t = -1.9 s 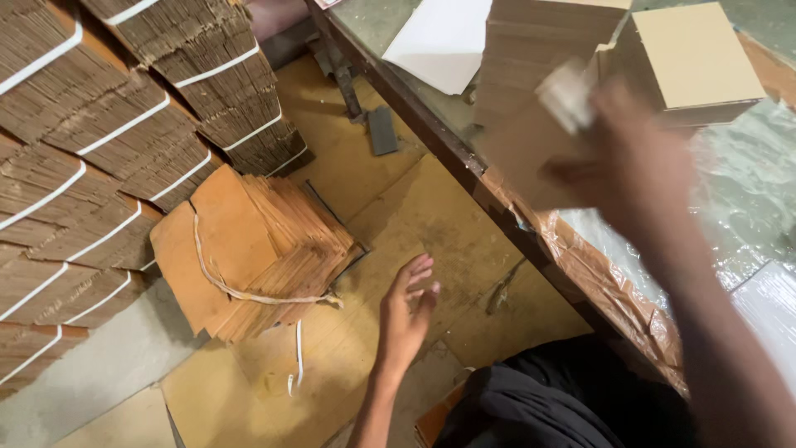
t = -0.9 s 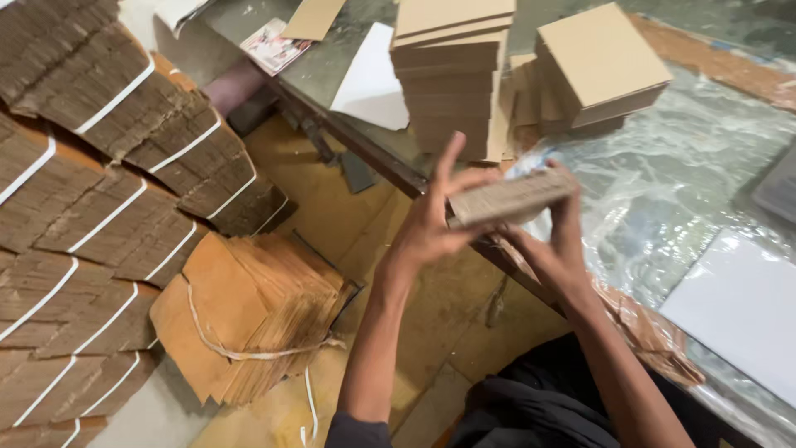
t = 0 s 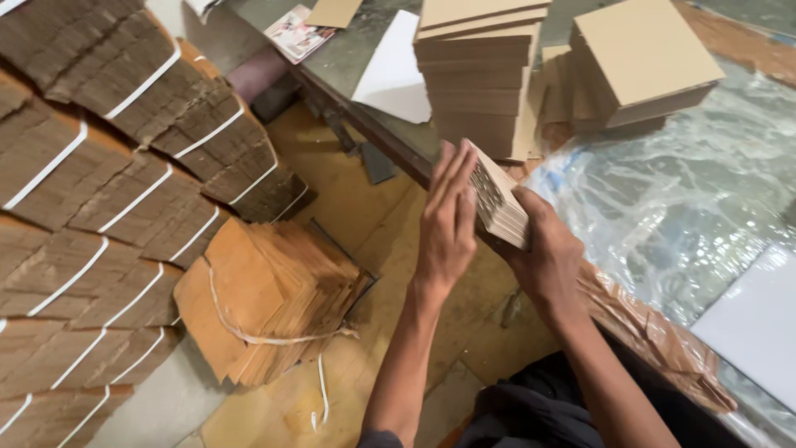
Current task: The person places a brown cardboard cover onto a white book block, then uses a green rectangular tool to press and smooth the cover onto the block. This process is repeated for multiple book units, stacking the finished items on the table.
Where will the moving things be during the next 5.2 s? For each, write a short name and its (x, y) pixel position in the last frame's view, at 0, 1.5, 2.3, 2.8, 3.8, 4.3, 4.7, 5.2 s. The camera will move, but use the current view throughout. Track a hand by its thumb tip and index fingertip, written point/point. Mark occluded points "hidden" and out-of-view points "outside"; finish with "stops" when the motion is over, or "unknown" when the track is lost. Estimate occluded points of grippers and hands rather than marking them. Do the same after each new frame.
bunch of brown cardboard sheets: (495, 199) (422, 316) (408, 334) (413, 351) (420, 316) (426, 313) (431, 305) (428, 298)
left hand: (469, 188)/(471, 151) (378, 325)/(351, 314) (341, 343)/(335, 308) (405, 293)/(413, 281) (399, 298)/(396, 289) (411, 306)/(415, 307) (410, 299)/(418, 303) (372, 294)/(345, 283)
right hand: (487, 227)/(523, 186) (432, 330)/(429, 305) (417, 345)/(411, 321) (419, 356)/(412, 330) (428, 326)/(427, 300) (428, 322)/(424, 298) (436, 315)/(429, 300) (441, 315)/(445, 294)

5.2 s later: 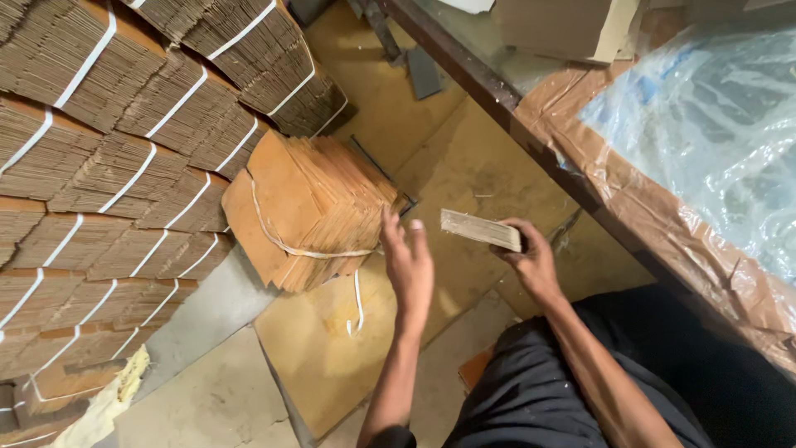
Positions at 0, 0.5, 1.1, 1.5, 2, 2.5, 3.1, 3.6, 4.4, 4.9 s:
bunch of brown cardboard sheets: (480, 231) (480, 237) outside outside outside outside outside stops
left hand: (417, 225)/(387, 211) (455, 272)/(449, 234) outside outside outside (712, 6)/outside outside outside outside outside
right hand: (494, 251)/(501, 228) (551, 266)/(547, 209) outside outside (768, 447)/outside outside/(735, 402) outside/(789, 407) outside outside outside

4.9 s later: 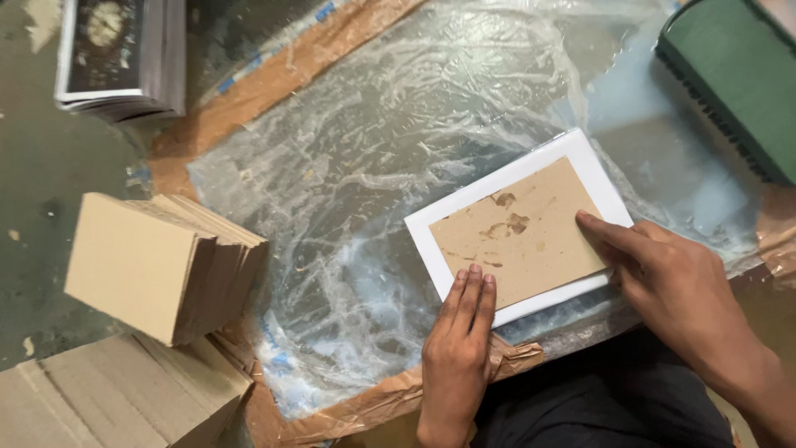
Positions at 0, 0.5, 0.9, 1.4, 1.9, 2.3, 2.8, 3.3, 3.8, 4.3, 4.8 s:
brown cardboard cover: (519, 234) (524, 224) (521, 224) (521, 224) (525, 237) (465, 80) (451, 60) (459, 88) stops
white paper sheet: (519, 230) (519, 230) (519, 230) (529, 223) (531, 234) (475, 91) (457, 62) (462, 90) stops
brown cardboard cover: (132, 266) (132, 266) (132, 266) (132, 266) (132, 266) (132, 266) (132, 266) (132, 266) (132, 266) (132, 266) (156, 256)
green rectangular brush: (736, 81) (736, 81) (736, 81) (736, 81) (736, 81) (736, 81) (736, 81) (712, 80) (674, 146) (417, 269) (728, 114)
left hand: (480, 324)/(489, 275) (466, 243)/(412, 211) (464, 232)/(416, 211) (431, 227)/(420, 230) (498, 286)/(431, 227) (418, 161)/(348, 102) (418, 95)/(352, 57) (483, 302)/(439, 222) (469, 303)/(445, 251) (658, 352)/(673, 301) (215, 200)/(175, 263)
right hand: (610, 260)/(585, 218) (583, 235)/(574, 198) (563, 250)/(544, 204) (556, 248)/(546, 204) (561, 264)/(554, 222) (679, 232)/(668, 189) (695, 219)/(686, 176) (758, 138)/outside (643, 210)/(687, 136) (410, 334)/(404, 262) (685, 241)/(700, 170)

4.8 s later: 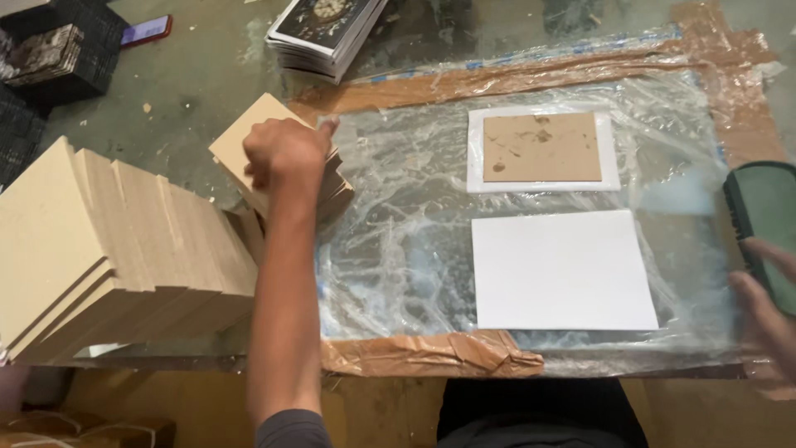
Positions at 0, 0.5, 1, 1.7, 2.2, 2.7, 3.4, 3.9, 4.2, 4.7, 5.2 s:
brown cardboard cover: (267, 149) (587, 188) (577, 251) (576, 249) (576, 249) (573, 246) (566, 116) (540, 132) stops
white paper sheet: (562, 270) (562, 270) (562, 270) (562, 270) (582, 241) (581, 241) (574, 117) (543, 135) stops
green rectangular brush: (767, 224) outside outside outside outside outside outside outside (737, 215) (730, 251) (460, 249)
left hand: (332, 126)/(277, 163) (528, 253)/(534, 222) (528, 309)/(552, 272) (524, 230)/(492, 192) (505, 229)/(489, 223) (533, 260)/(508, 216) (524, 148)/(501, 94) (484, 209)/(444, 152) (502, 317)/(487, 236) (510, 304)/(518, 256) (624, 396)/(624, 349)
right hand: (708, 282)/(738, 229) (723, 276)/(695, 243) (655, 290)/(651, 257) (599, 275)/(595, 229) (589, 279)/(577, 232) (569, 277)/(570, 227) (690, 309)/(693, 270) (764, 284)/(792, 258) (716, 243)/(763, 204) (696, 287)/(704, 227) (458, 289)/(468, 226)

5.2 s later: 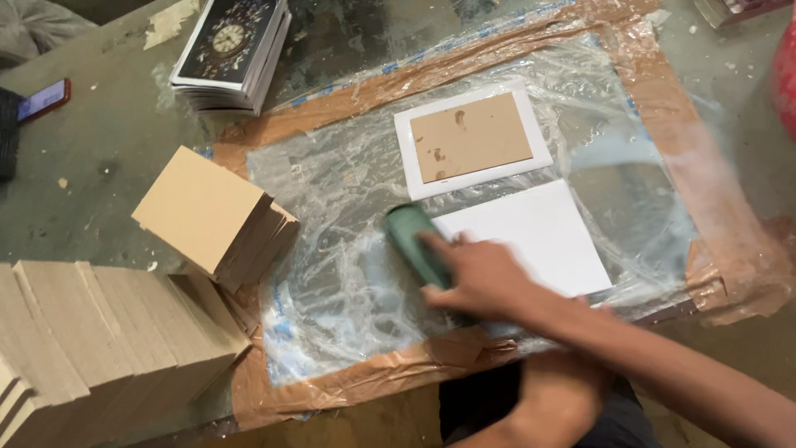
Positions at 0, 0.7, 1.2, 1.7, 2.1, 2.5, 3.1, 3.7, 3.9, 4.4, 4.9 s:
brown cardboard cover: (198, 209) (211, 181) (203, 201) (202, 204) (188, 134) (527, 238) (524, 245) (524, 254) (524, 254) (530, 254) (526, 238)
green rectangular brush: (425, 255) (661, 166) (717, 167) stops
left hand: (607, 363)/(598, 317) (268, 178)/(238, 214) (267, 182)/(236, 211) (264, 182)/(237, 210) (216, 223)/(206, 212) (484, 300)/(490, 267) (492, 318)/(502, 279) (477, 255)/(434, 229) (476, 255)/(438, 240) (472, 247)/(466, 239) (488, 271)/(442, 198)
right hand: (431, 296)/(427, 231) (651, 213)/(662, 169) (522, 190)/(521, 148) (492, 163)/(490, 151) (577, 228)/(568, 191) (622, 249)/(607, 223) (595, 273)/(590, 243) (551, 279)/(544, 246) (549, 281)/(540, 246) (545, 280)/(535, 231) (565, 281)/(557, 237)

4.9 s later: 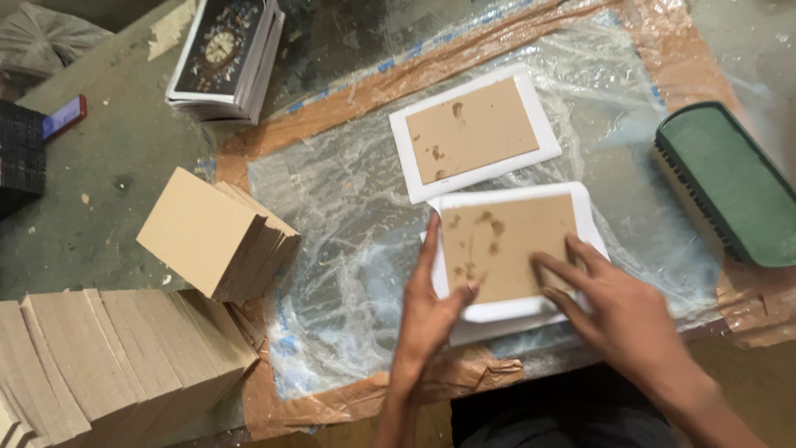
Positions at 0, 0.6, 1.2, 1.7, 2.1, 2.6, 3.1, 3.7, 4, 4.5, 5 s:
brown cardboard cover: (510, 249) (474, 139) stops
white paper sheet: (515, 253) (478, 141) stops
brown cardboard cover: (197, 230) (197, 230) (197, 230) (197, 230) (212, 226) (177, 190) (518, 268) stops
green rectangular brush: (729, 183) (729, 183) (574, 251) (403, 294) (523, 258) (712, 201) stops
left hand: (473, 279)/(428, 208) (429, 165)/(363, 124) (461, 332)/(443, 267) (643, 402)/(646, 351) (278, 215)/(228, 226) (211, 204)/(205, 226) (487, 324)/(498, 296) (466, 274)/(429, 240) (466, 270)/(425, 245) (448, 263)/(430, 263) (482, 304)/(438, 242)
right hand: (548, 293)/(542, 248) (685, 264)/(698, 230) (540, 286)/(549, 219) (401, 337)/(403, 268) unknown

